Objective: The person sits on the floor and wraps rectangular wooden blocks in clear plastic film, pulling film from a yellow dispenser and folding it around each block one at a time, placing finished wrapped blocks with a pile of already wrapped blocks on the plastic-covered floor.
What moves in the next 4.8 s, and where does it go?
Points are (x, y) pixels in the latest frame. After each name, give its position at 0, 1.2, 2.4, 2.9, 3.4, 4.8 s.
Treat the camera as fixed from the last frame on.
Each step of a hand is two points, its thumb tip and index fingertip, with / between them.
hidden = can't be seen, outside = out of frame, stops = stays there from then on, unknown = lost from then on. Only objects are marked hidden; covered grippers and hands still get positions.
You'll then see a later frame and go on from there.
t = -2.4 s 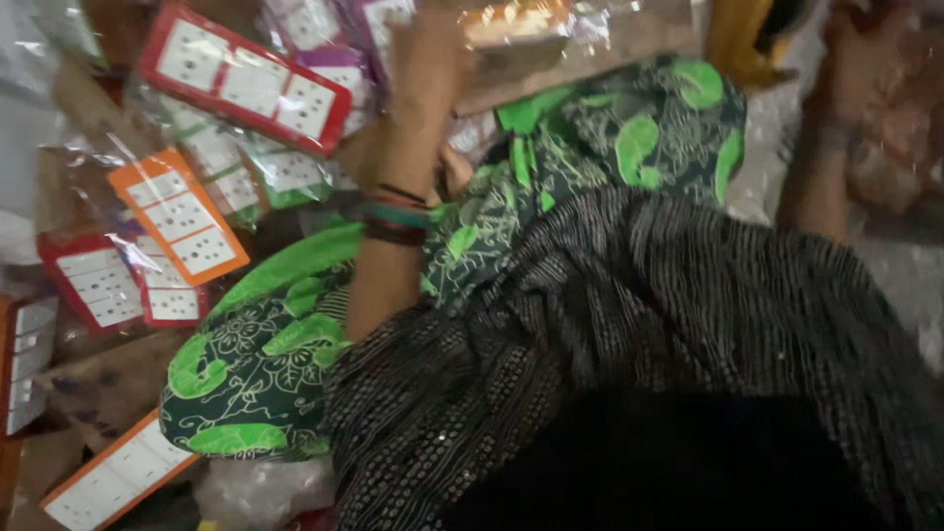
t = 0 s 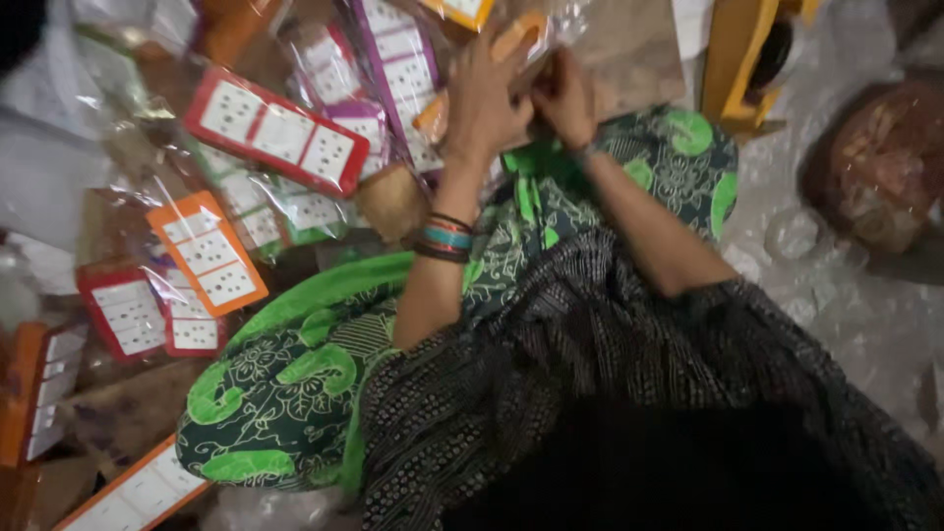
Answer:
green-faced wooden switch block in clear plastic: (487, 77) outside hidden hidden (482, 115) (507, 73)
left hand: (530, 95)/(525, 28) (592, 67)/(586, 37) unknown
right hand: (521, 77)/(545, 29) (640, 51)/outside unknown

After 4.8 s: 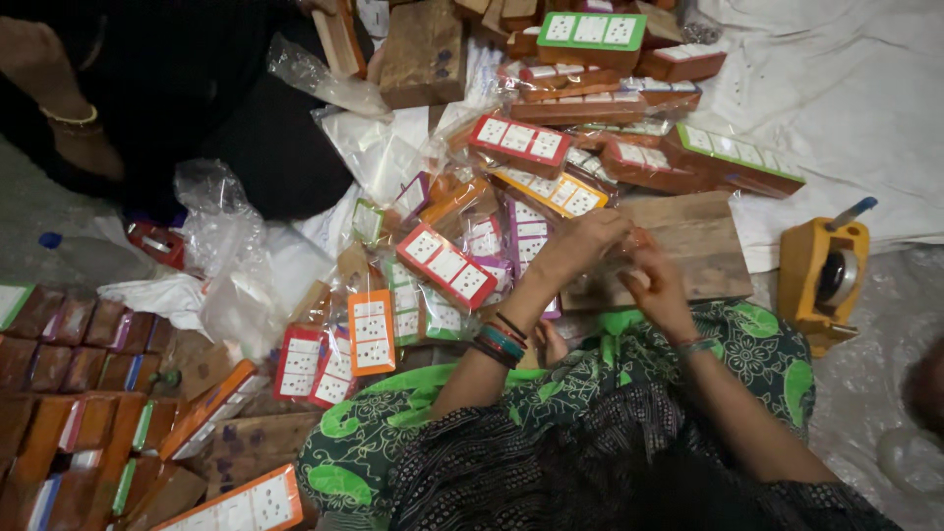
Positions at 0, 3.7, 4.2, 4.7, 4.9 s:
green-faced wooden switch block in clear plastic: (612, 263) hidden (617, 276) (608, 272) (608, 283)

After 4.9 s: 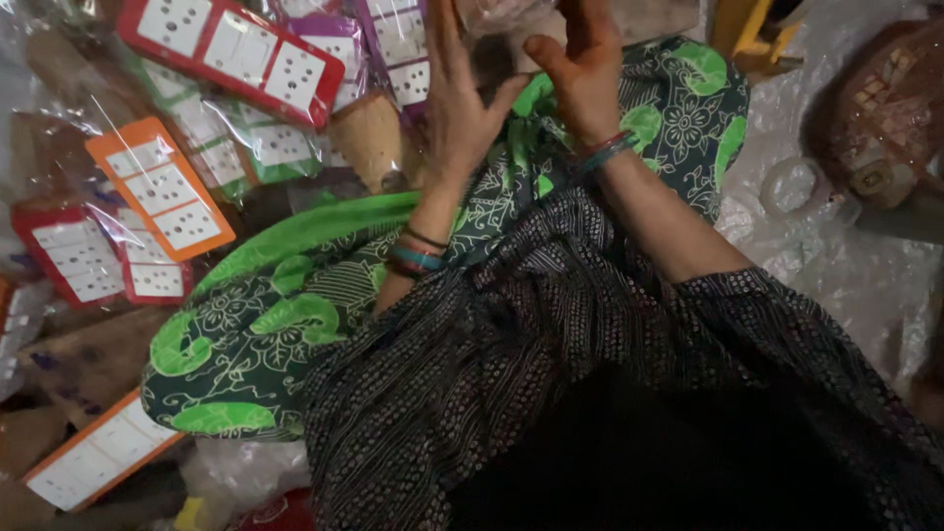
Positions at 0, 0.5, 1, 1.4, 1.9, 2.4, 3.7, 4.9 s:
green-faced wooden switch block in clear plastic: (504, 27) (492, 9) (471, 2) (464, 1) (474, 8) (476, 8) outside hidden
left hand: (529, 65)/outside (504, 67)/(455, 9) (446, 15)/outside (437, 15)/outside (461, 0)/outside outside (473, 29)/outside unknown
right hand: (527, 36)/outside (519, 32)/outside (503, 22)/outside (502, 17)/outside (481, 36)/(467, 5) (492, 43)/(476, 10) outside unknown

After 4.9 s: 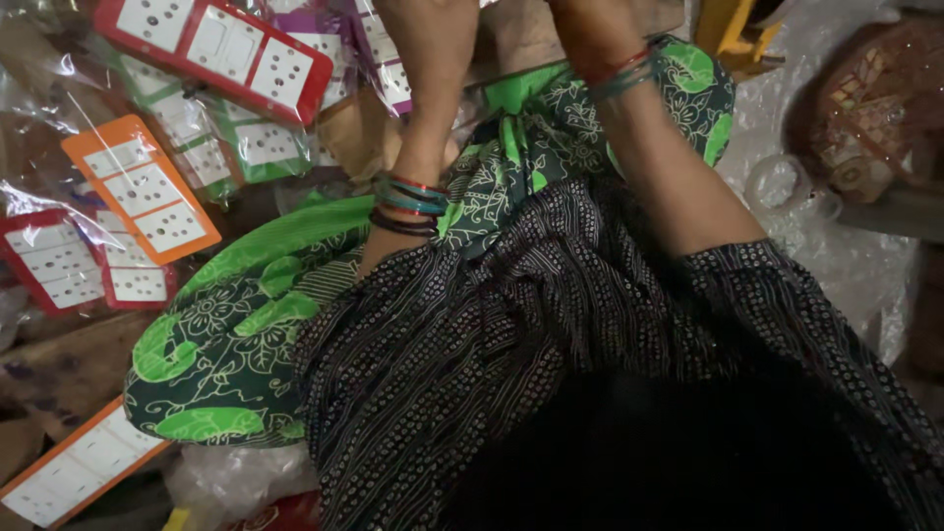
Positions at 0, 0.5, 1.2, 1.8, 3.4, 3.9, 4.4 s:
green-faced wooden switch block in clear plastic: hidden hidden (484, 11) outside (461, 36) (457, 16) (449, 24)

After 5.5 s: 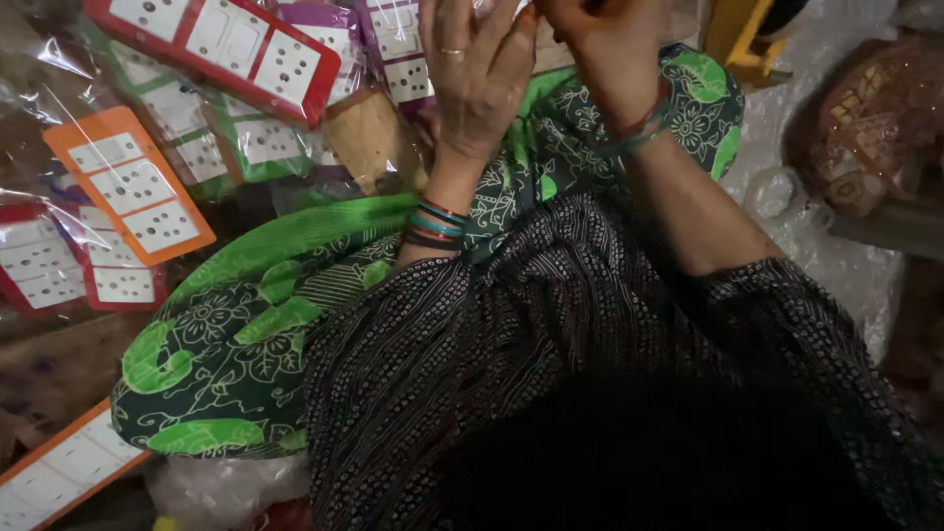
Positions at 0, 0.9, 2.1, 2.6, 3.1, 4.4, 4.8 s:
green-faced wooden switch block in clear plastic: (509, 22) (489, 11) (482, 8) (478, 48) (499, 41) hidden (468, 34)
left hand: (527, 22)/(524, 6) (522, 31)/outside (487, 40)/outside (502, 32)/(464, 13) (515, 34)/(494, 6) unknown
right hand: outside/(557, 9) (774, 47)/(787, 34) (723, 92)/(719, 94) (774, 41)/(778, 47) unknown

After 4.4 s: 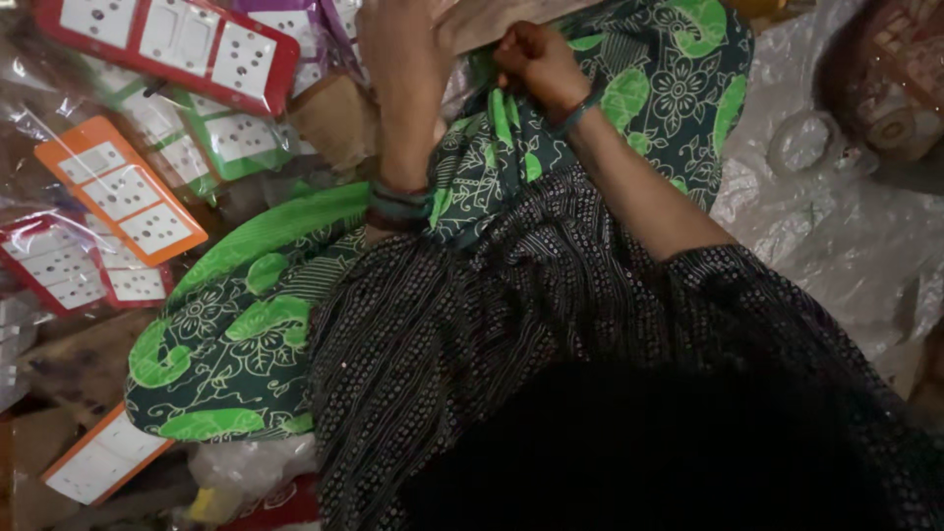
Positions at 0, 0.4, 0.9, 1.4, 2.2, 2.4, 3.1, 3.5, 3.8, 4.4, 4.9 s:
green-faced wooden switch block in clear plastic: hidden outside outside outside (490, 15) (490, 24) (488, 7) outside outside outside outside
right hand: (494, 55)/(499, 55) (520, 36)/(527, 43) outside (786, 6)/(777, 10) outside/(709, 10) (585, 15)/(586, 17) (545, 29)/(552, 14) outside (456, 33)/outside (479, 61)/outside (525, 9)/outside

